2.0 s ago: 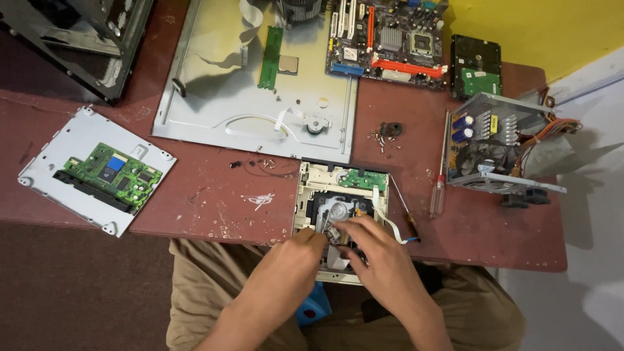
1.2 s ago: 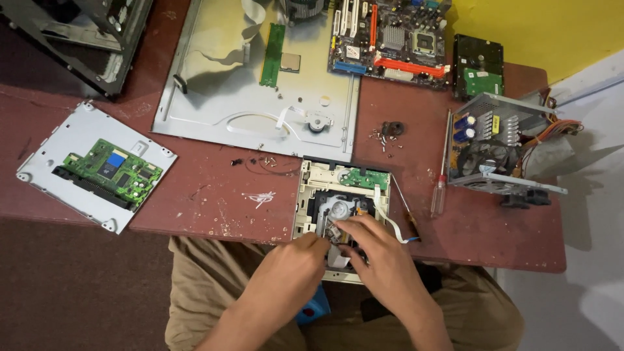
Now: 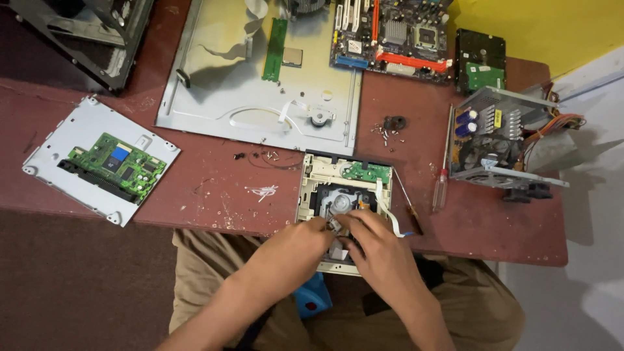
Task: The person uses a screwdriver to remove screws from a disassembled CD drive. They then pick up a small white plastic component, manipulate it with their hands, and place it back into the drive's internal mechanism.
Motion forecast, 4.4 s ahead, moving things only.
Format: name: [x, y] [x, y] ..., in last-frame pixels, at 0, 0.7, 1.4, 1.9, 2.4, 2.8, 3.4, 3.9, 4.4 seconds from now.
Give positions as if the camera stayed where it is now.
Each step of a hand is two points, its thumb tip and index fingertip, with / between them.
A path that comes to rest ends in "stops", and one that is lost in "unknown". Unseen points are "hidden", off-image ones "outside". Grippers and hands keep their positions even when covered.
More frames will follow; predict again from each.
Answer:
metal laser pickup assembly with ribbon cable: [337, 225] [339, 227] [340, 229] [342, 232] [343, 233] [341, 232] [350, 225] hidden hidden
left hand: [303, 246]/[321, 246] [316, 239]/[326, 246] [317, 249]/[318, 251] [312, 246]/[322, 250] [320, 245]/[321, 244] [309, 235]/[313, 240] [339, 239]/[344, 226] [357, 229]/[363, 228] [353, 254]/[370, 222]
right hand: [351, 243]/[339, 219] [352, 242]/[342, 225] [357, 244]/[341, 221] [353, 247]/[340, 223] [347, 246]/[343, 225] [347, 244]/[342, 226] [352, 315]/[346, 309] [402, 295]/[395, 291] [406, 288]/[403, 282]

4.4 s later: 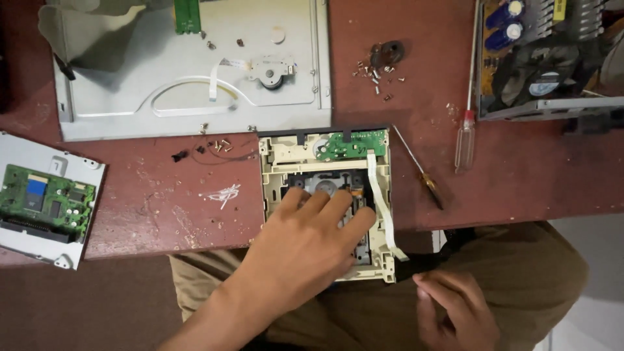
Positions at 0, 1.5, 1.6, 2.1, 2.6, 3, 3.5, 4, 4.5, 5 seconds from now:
small screwdriver with amber-brown handle: [420, 171] [431, 174] [434, 174] [434, 178] hidden hidden hidden hidden [449, 243] [444, 238]
small black screw: [176, 157] hidden hidden [172, 159] [228, 243] outside [367, 350] [376, 281] hidden hidden
left hand: [346, 256]/[359, 218] [164, 174]/[150, 153] [163, 168]/[151, 144] [156, 168]/[155, 156] [206, 256]/[197, 258] outside outside [301, 320]/[293, 296] [325, 309]/[311, 257] [326, 321]/[305, 256]
right hand: [422, 283]/[417, 277] [435, 204]/[442, 184] [437, 203]/[444, 184] [441, 202]/[448, 185] [571, 241]/[560, 218] outside/[429, 336] [366, 350]/[361, 343] [372, 293]/[371, 289] [379, 249]/[364, 257] [372, 255]/[355, 254]

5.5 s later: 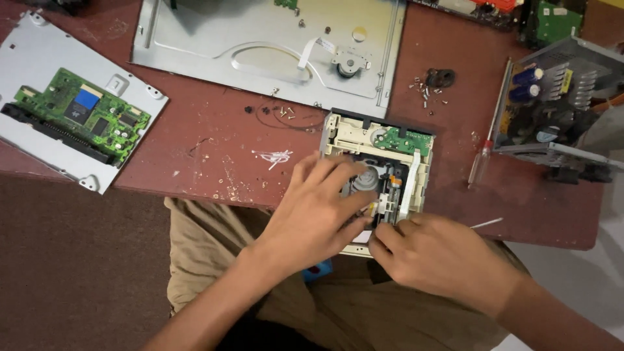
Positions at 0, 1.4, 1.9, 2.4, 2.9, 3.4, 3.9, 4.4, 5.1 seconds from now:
small screwdriver with amber-brown handle: [466, 229] [459, 217] [466, 213] [460, 215] [469, 215] [475, 216] [433, 253] [449, 260] [434, 277]
left hand: [367, 217]/[370, 198] [367, 213]/[362, 201] [367, 212]/[363, 201] [367, 213]/[364, 201] [387, 288]/[367, 265] [386, 290]/[376, 247] [386, 283]/[373, 250] [385, 279]/[375, 244] [384, 279]/[373, 250]
right hand: [398, 237]/[392, 245] [398, 236]/[387, 242] [405, 240]/[399, 246] [402, 239]/[391, 242] [401, 238]/[380, 229] [386, 243]/[387, 224] [559, 281]/[491, 290] [494, 258]/[449, 280] [440, 281]/[403, 264]

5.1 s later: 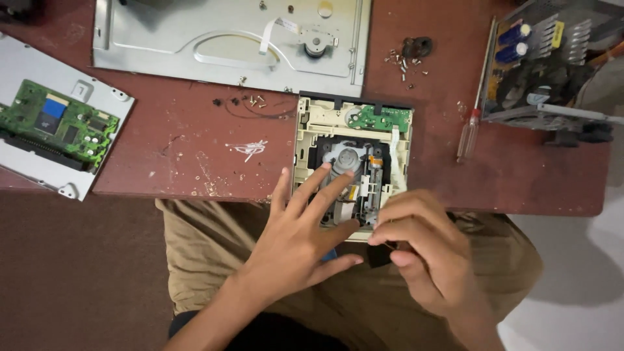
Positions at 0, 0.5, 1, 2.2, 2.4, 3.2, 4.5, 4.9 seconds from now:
small screwdriver with amber-brown handle: [398, 251] [381, 245] [373, 251] [386, 230] [381, 233] [380, 233] [383, 236] [381, 241]
left hand: [362, 258]/[351, 230] [379, 239]/[368, 234] [380, 258]/[373, 243] [386, 250]/[389, 243] [379, 248]/[390, 248] [377, 246]/[393, 254] [387, 256]/[384, 264] [381, 258]/[396, 259]
right hand: [398, 254]/[370, 241] [358, 239]/[426, 257] [363, 258]/[426, 275] [375, 247]/[417, 230] [400, 254]/[400, 231] [432, 251]/[405, 237] [441, 259]/[417, 254] [389, 258]/[409, 243]

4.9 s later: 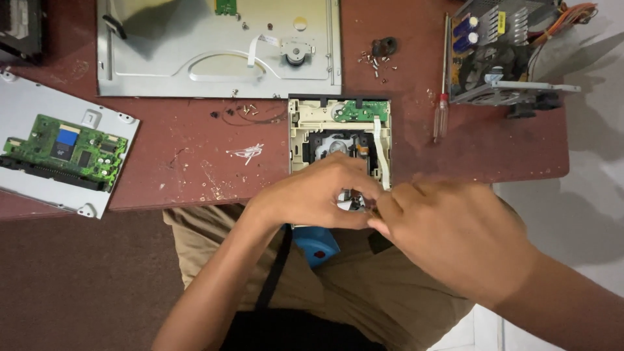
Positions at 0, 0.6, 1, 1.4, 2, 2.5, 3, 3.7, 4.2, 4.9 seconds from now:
small screwdriver with amber-brown handle: [371, 209] [373, 201] [374, 205] [414, 219] [453, 232] [475, 239] [471, 238] [470, 243] stops
small black screw: [215, 114] [215, 114] [215, 114] [215, 114] [215, 114] [215, 114] [215, 114] [328, 195] hidden hidden
left hand: [373, 220]/[386, 219] [377, 211]/[373, 217] [379, 222]/[387, 213] [380, 221]/[387, 216] [261, 160]/[253, 145] [207, 117]/[209, 107] [220, 122]/[210, 111] [321, 197]/[321, 199] [305, 206]/[312, 210] [311, 209]/[309, 210]
right hand: [381, 222]/[396, 206] [439, 215]/[391, 200] [387, 213]/[416, 213] [370, 198]/[417, 223] [503, 242]/[494, 246] [502, 256]/[489, 249] [499, 250]/[474, 254] [501, 258]/[475, 252] [496, 259]/[489, 255] [499, 262]/[489, 253]

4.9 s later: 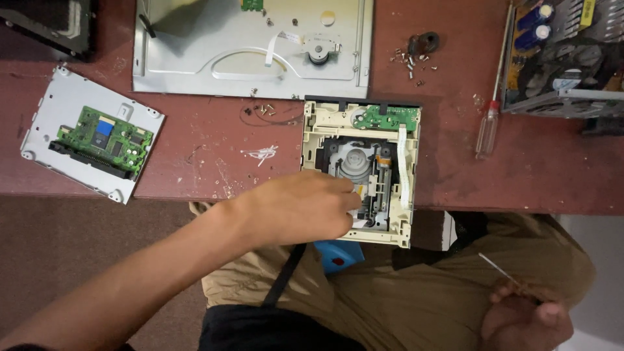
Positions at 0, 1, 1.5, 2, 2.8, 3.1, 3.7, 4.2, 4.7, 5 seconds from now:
small screwdriver with amber-brown handle: [514, 281] [515, 281] [526, 284] [420, 286] [352, 249] [350, 248] [338, 238] [331, 232] [324, 224] [325, 226]
left hand: [324, 220]/[321, 222] [318, 228]/[318, 223] [322, 213]/[321, 217] [307, 215]/[317, 221] [307, 214]/[319, 218] [312, 216]/[318, 216] [308, 212]/[317, 218] [332, 234]/[329, 222] [335, 226]/[321, 224] [333, 225]/[322, 227]
right hand: [550, 312]/[539, 297] [551, 310]/[537, 297] [553, 329]/[547, 299] [471, 302]/[431, 275] [371, 280]/[374, 260] [368, 277]/[371, 259] [349, 249]/[354, 236] [312, 236]/[362, 244] [318, 229]/[353, 225] [311, 242]/[323, 207]

